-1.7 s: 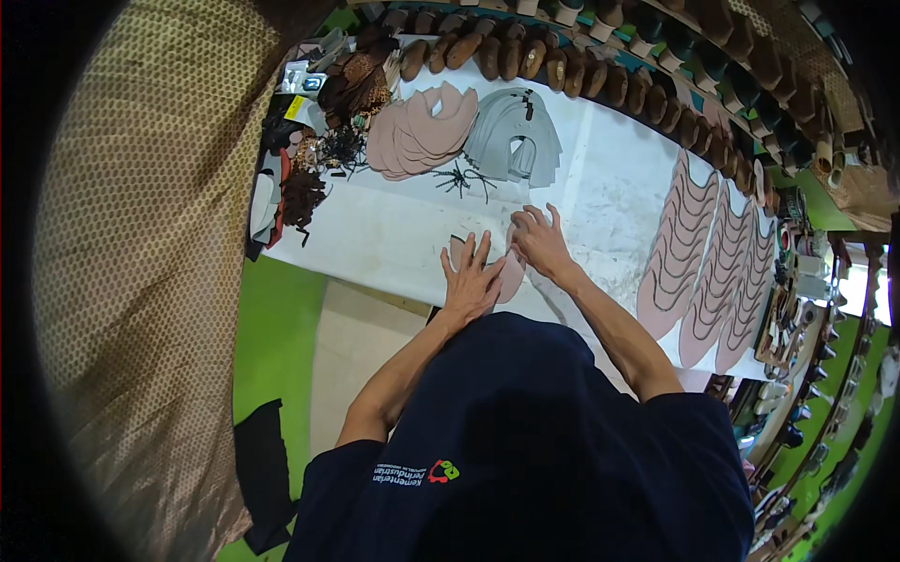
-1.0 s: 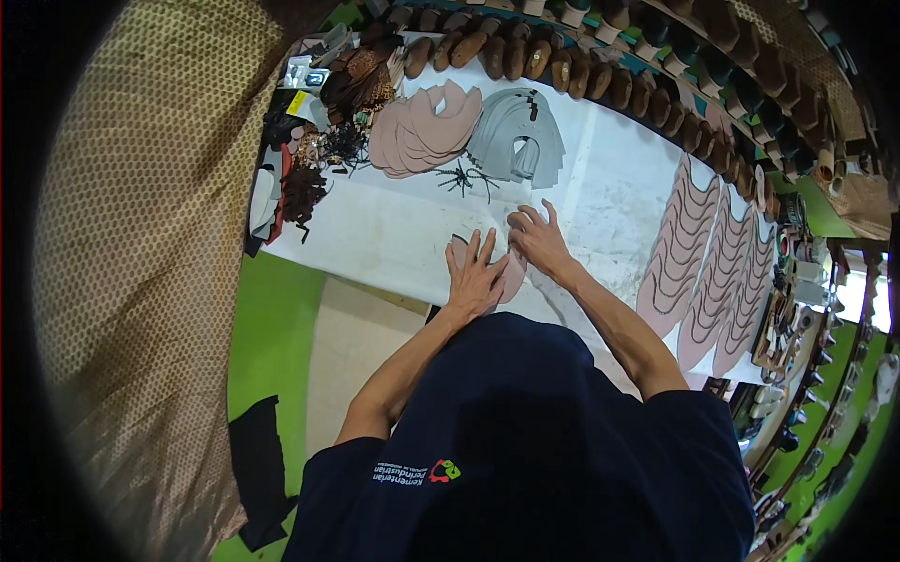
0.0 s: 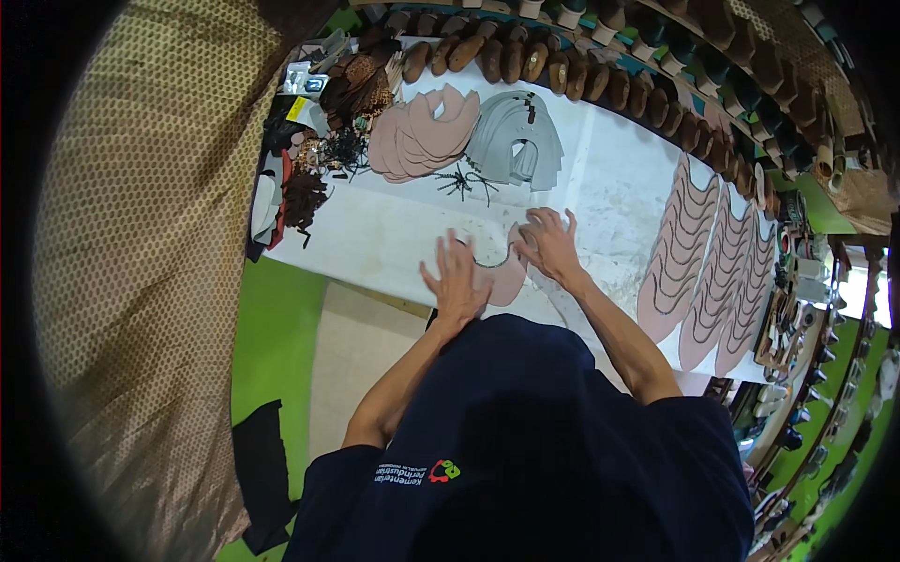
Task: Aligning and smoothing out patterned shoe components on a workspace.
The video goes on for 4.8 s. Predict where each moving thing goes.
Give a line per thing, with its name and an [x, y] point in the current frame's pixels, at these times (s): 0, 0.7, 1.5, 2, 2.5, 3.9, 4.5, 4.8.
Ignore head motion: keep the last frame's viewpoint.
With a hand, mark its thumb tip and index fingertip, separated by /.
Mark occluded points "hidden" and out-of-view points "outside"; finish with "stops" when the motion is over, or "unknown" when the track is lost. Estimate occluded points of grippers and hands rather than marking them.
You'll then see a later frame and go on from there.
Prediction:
left hand: [491, 280]/[476, 245] [457, 246]/[451, 245] [496, 290]/[502, 276] [501, 289]/[513, 272] stops
right hand: [518, 246]/[522, 239] [521, 269]/[531, 272] [529, 265]/[535, 254] [530, 252]/[531, 248] stops

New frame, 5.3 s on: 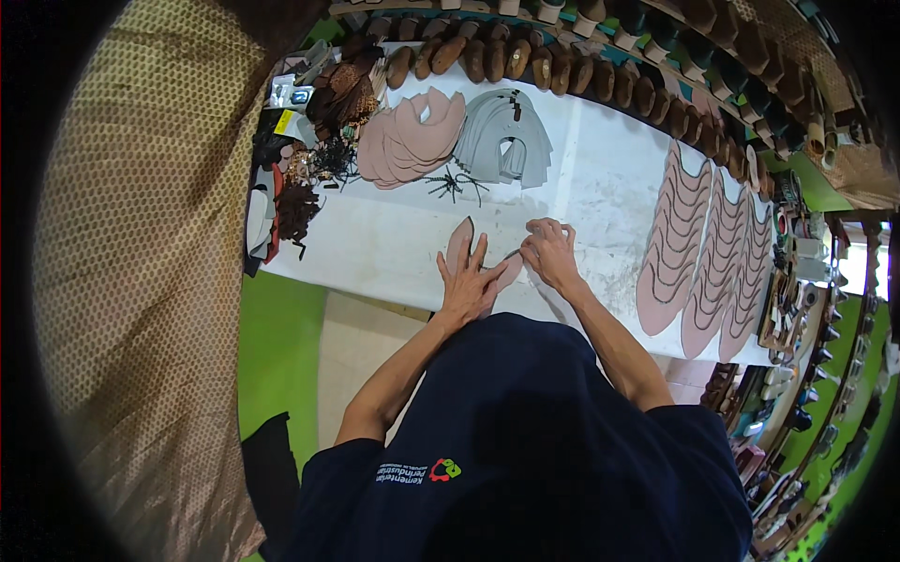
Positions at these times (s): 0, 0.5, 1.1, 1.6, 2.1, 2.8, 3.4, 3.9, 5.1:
left hand: [493, 283]/[507, 263] [493, 283]/[508, 262] [494, 285]/[510, 261] [493, 284]/[510, 258] [502, 280]/[512, 257] [501, 277]/[507, 254] [493, 287]/[500, 268] [504, 275]/[516, 250] [467, 284]/[465, 260]
right hand: [525, 251]/[527, 247] [523, 250]/[525, 247] [523, 251]/[526, 248] [522, 251]/[526, 248] [523, 253]/[531, 250] [531, 244]/[539, 245] [528, 263]/[526, 253] [525, 259]/[523, 253] [520, 273]/[515, 252]

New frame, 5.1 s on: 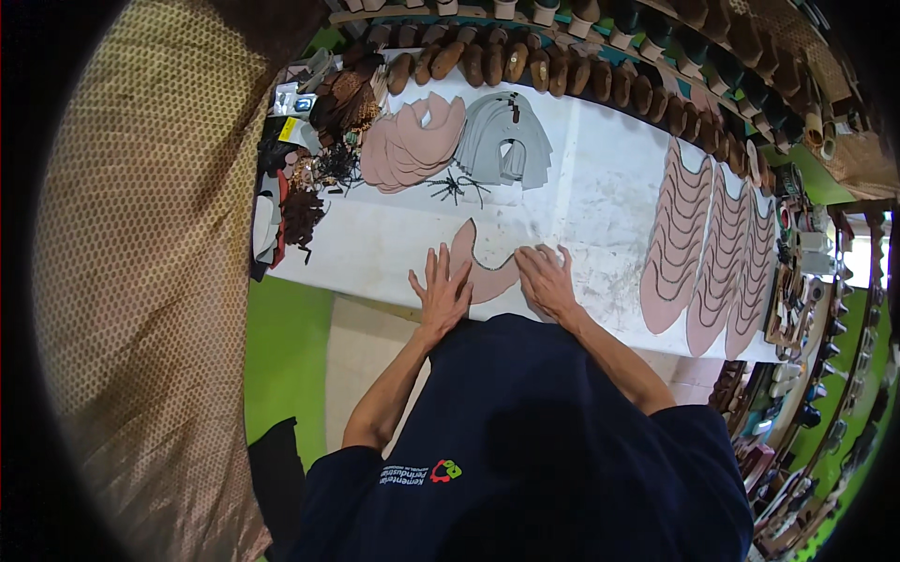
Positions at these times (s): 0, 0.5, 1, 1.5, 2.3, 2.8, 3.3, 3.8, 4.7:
right hand: [524, 273]/[518, 252] [509, 286]/[499, 268] [497, 286]/[492, 266] [478, 246]/[484, 247] [478, 233]/[489, 241] [480, 232]/[491, 240] [484, 235]/[493, 244] [503, 288]/[503, 268] [515, 272]/[522, 275]

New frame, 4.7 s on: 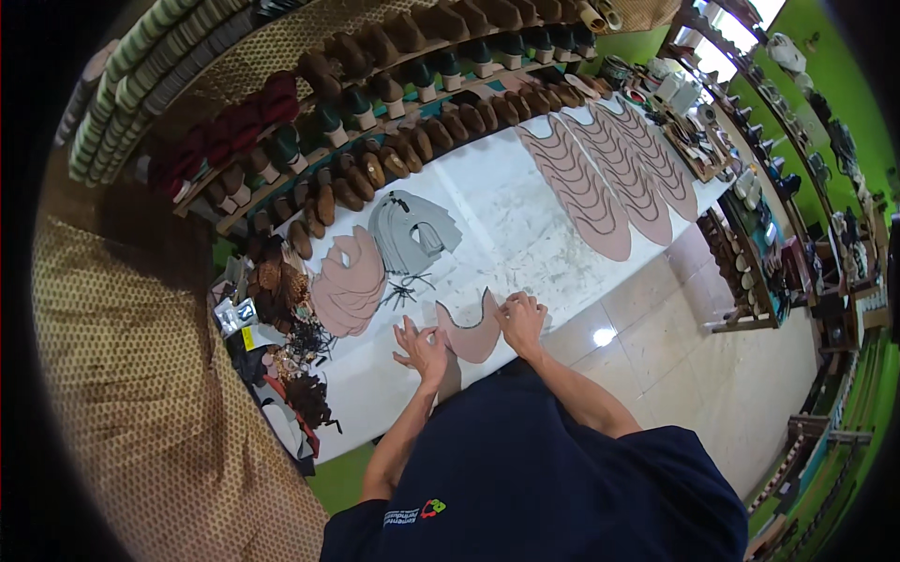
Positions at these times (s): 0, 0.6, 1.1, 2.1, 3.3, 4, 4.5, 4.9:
pink U-shaped shoe upper with dark edge trim: [472, 340] [533, 298] [609, 269] stops
left hand: [442, 332]/[437, 332] [501, 297]/[496, 299] [582, 271]/[577, 274] [579, 264]/[570, 260] [568, 240]/[574, 230] [576, 233]/[572, 231] [567, 239]/[572, 233] [564, 237]/[570, 232]
right hand: [496, 313]/[502, 311] [557, 269]/[559, 269] [628, 242]/[629, 241] [618, 234]/[619, 230] [594, 237]/[596, 237] [591, 237]/[593, 237] [587, 236]/[588, 235] [583, 233]/[585, 231]

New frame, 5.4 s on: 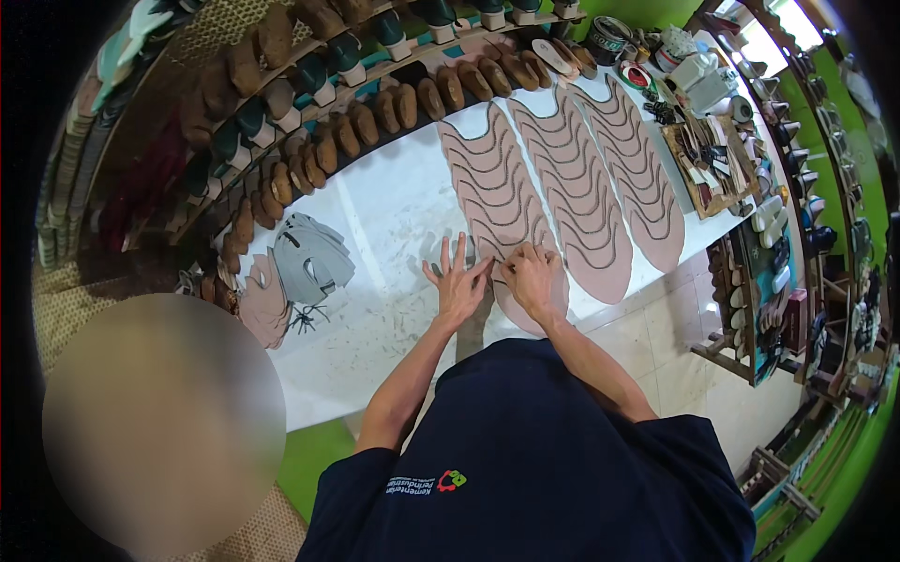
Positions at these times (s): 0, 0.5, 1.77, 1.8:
right hand: [503, 266]/[508, 265] [507, 264]/[510, 264] [564, 267]/[567, 258] [564, 274]/[568, 263]

